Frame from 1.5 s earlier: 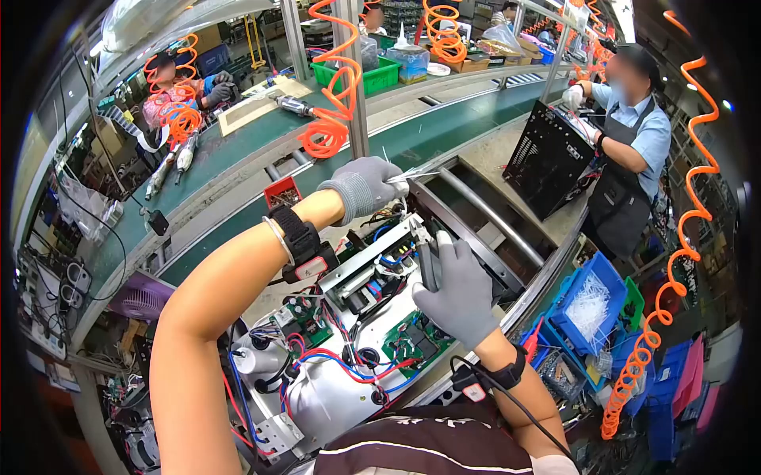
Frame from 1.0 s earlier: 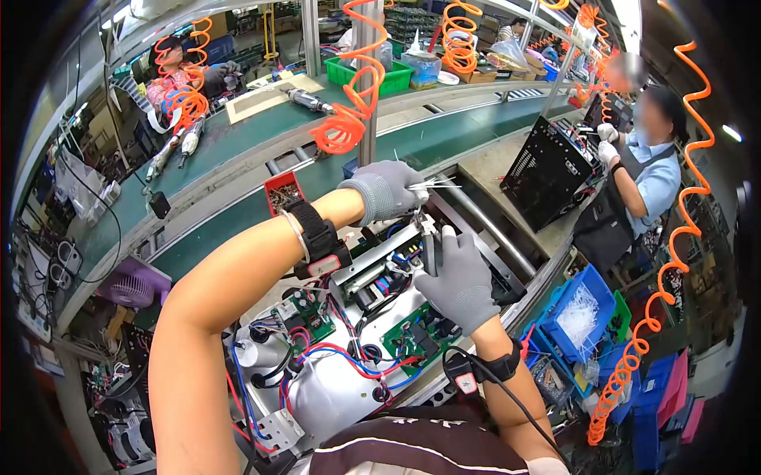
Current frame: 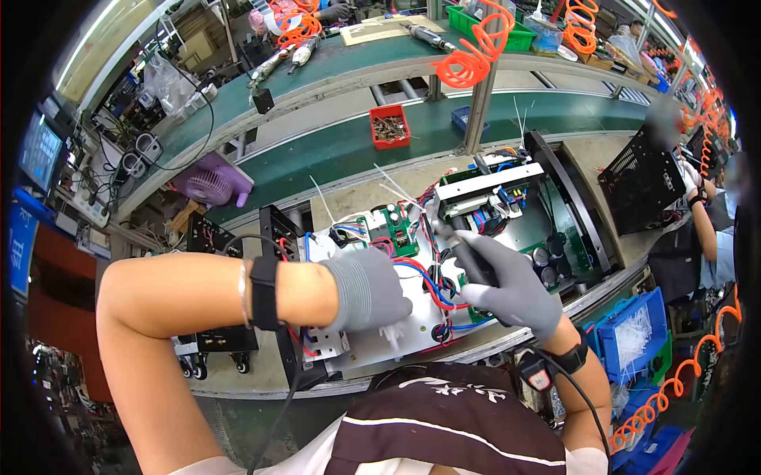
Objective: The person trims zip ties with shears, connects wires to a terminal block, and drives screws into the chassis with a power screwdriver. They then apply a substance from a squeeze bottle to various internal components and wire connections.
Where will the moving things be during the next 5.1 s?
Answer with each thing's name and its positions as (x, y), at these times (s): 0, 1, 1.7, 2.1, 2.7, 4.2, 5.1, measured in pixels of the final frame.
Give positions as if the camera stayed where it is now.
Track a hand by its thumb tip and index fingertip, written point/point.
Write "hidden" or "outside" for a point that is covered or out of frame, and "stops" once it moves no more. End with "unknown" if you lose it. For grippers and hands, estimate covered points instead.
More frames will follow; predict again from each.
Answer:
black-handled shears: (466, 255) (418, 232) (383, 262) (464, 191) (565, 129) (534, 136) (469, 163)
bunch of white zip tie offcuts: (392, 332) (388, 208) (369, 277) (383, 167) (433, 100) (514, 138) (500, 115)
left hand: (371, 311)/(385, 301) (387, 224)/(374, 221) (338, 278)/(334, 269) (358, 182)/(361, 189) (438, 110)/(411, 130) (503, 150)/(498, 160) (490, 126)/(489, 132)
right hand: (468, 292)/(460, 238) (428, 284)/(400, 257) (418, 287)/(386, 258) (490, 214)/(461, 163) (587, 142)/(568, 120) (560, 141)/(553, 123) (542, 129)/(541, 122)

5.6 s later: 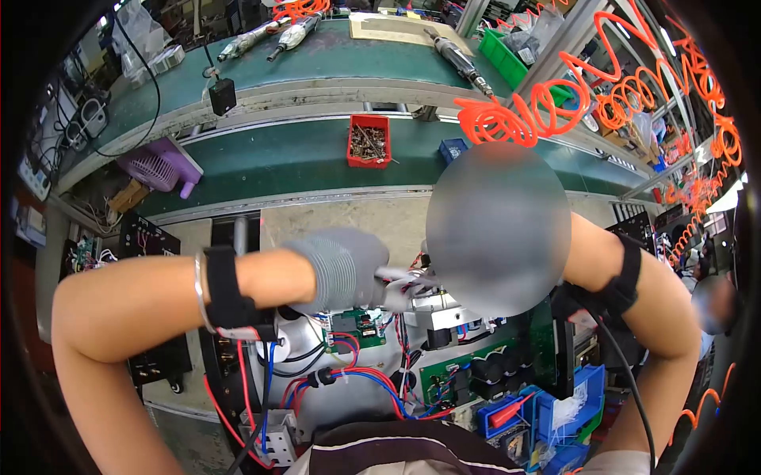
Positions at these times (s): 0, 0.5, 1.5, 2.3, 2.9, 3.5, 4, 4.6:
black-handled shears: (426, 285) (424, 281) (413, 256) (330, 270) (351, 238) outside outside outside
bunch of white zip tie offcuts: (402, 277) (392, 275) (379, 243) (323, 250) (294, 177) (555, 281) (319, 15) hidden
left hand: (387, 292)/(365, 277) (372, 296)/(364, 291) (361, 255)/(357, 257) (286, 250)/(277, 247) (286, 193)/(286, 192) (504, 378)/(595, 289) (318, 16)/(316, 35) unknown
right hand: (479, 268)/(450, 248) (454, 275)/(423, 266) (445, 266)/(421, 249) (357, 289)/(345, 262) (380, 250)/(364, 227) outside outside outside/(539, 470)

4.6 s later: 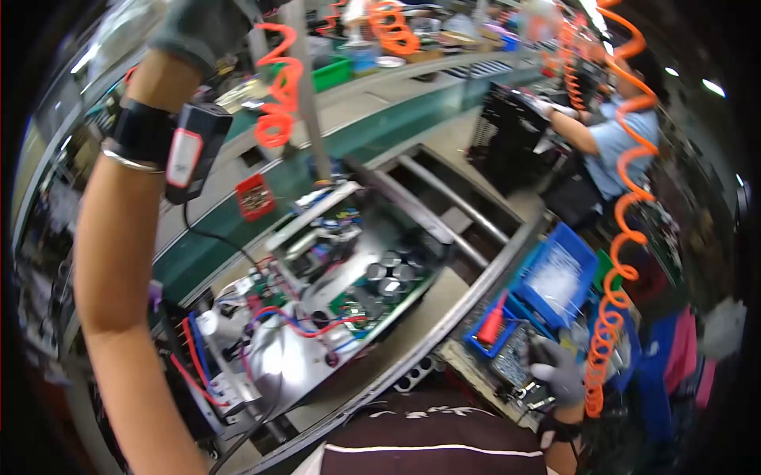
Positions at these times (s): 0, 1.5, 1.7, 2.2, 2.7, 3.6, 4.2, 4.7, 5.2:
red wire with ring terminal: (190, 380) (190, 380) (190, 380) (190, 380) (199, 344) (189, 362) (189, 382) (191, 375) (191, 384)
blue wire with ring terminal: (200, 350) (200, 350) (200, 350) (200, 350) (195, 336) (191, 342) (175, 372) (189, 357) (177, 355)
red wire with ring terminal: (193, 350) (193, 350) (193, 350) (193, 350) (193, 350) (193, 350) (199, 344) (194, 348) (178, 345)
left hand: outside (485, 323)/(489, 326) (417, 383)/(419, 376) (221, 376)/(201, 381) (220, 392)/(201, 375) (211, 390)/(192, 367) (148, 352)/(165, 345) (165, 353)/(176, 344) (155, 353)/(169, 358)
right hand: (535, 371)/(529, 345) (554, 404)/(553, 400) (555, 397)/(556, 391) (318, 355)/(304, 353) (198, 308)/(189, 309) (200, 298)/(172, 283) (188, 308)/(182, 304) (184, 320)/(174, 309) (173, 316)/(167, 309)

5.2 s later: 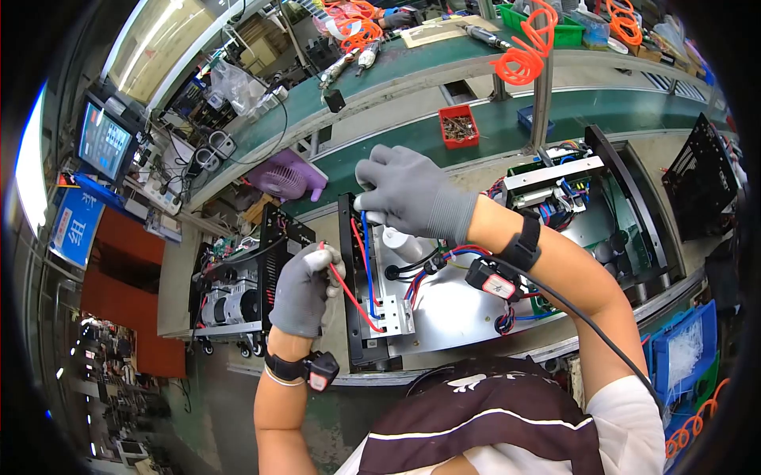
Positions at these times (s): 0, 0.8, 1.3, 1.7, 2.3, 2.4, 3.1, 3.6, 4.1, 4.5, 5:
red wire with ring terminal: (348, 293) (347, 297) (365, 299) (356, 311) (350, 301) (347, 297) hidden hidden hidden hidden hidden
blue wire with ring terminal: (367, 264) (369, 266) (365, 289) stops
left hand: (323, 247)/(337, 258) (328, 246)/(325, 232) (369, 233)/(365, 230) (358, 242)/(357, 238) (355, 243)/(328, 198) (353, 241)/(326, 198) (553, 358)/(547, 314) (605, 412)/(606, 409) (605, 412)/(609, 407) (609, 411)/(606, 410) (612, 410)/(616, 406)
right hand: (369, 216)/(364, 206) (362, 228)/(359, 221) (380, 222)/(356, 209) (380, 229)/(357, 213) (384, 215)/(365, 205) (407, 215)/(386, 201) (641, 449)/(643, 441) (629, 423)/(631, 419) (629, 422)/(628, 420) (627, 415)/(626, 413) (644, 423)/(644, 416)

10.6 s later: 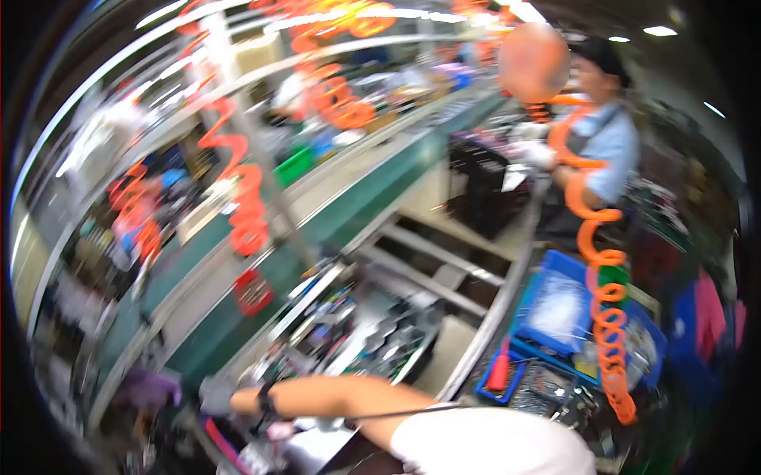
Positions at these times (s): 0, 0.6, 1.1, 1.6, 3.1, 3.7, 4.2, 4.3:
handful of small silver nuts: hidden hidden (194, 444) (213, 462) (214, 462) (196, 443) stops

